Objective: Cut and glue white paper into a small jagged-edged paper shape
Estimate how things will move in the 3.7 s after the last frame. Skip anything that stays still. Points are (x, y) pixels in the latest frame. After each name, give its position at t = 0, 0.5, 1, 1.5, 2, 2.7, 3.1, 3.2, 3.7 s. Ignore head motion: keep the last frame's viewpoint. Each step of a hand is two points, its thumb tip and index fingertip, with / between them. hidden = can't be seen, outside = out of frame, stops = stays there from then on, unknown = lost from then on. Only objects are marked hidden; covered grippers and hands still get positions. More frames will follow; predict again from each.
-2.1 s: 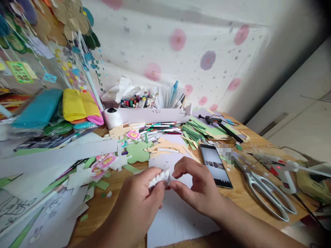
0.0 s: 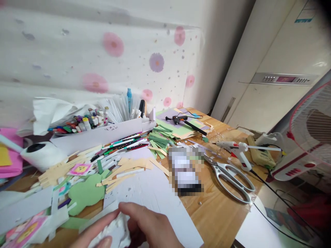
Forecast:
small white jagged-edged paper shape: (113, 233) (120, 243) (117, 245) (119, 234) outside hidden hidden hidden hidden
right hand: outside/(118, 208) outside/(121, 215) outside/(122, 223) outside/(125, 219) outside unknown

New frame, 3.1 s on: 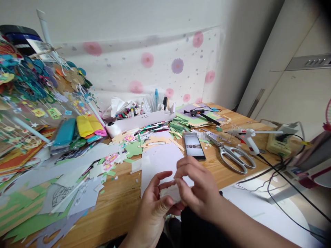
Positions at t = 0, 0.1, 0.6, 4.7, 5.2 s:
small white jagged-edged paper shape: (171, 193) (172, 190) hidden hidden (147, 160)
left hand: (174, 195)/(171, 174) (172, 195)/(169, 174) (177, 178)/(177, 166) unknown
right hand: (180, 179)/(178, 184) (187, 170)/(185, 174) (231, 155)/(234, 161) unknown

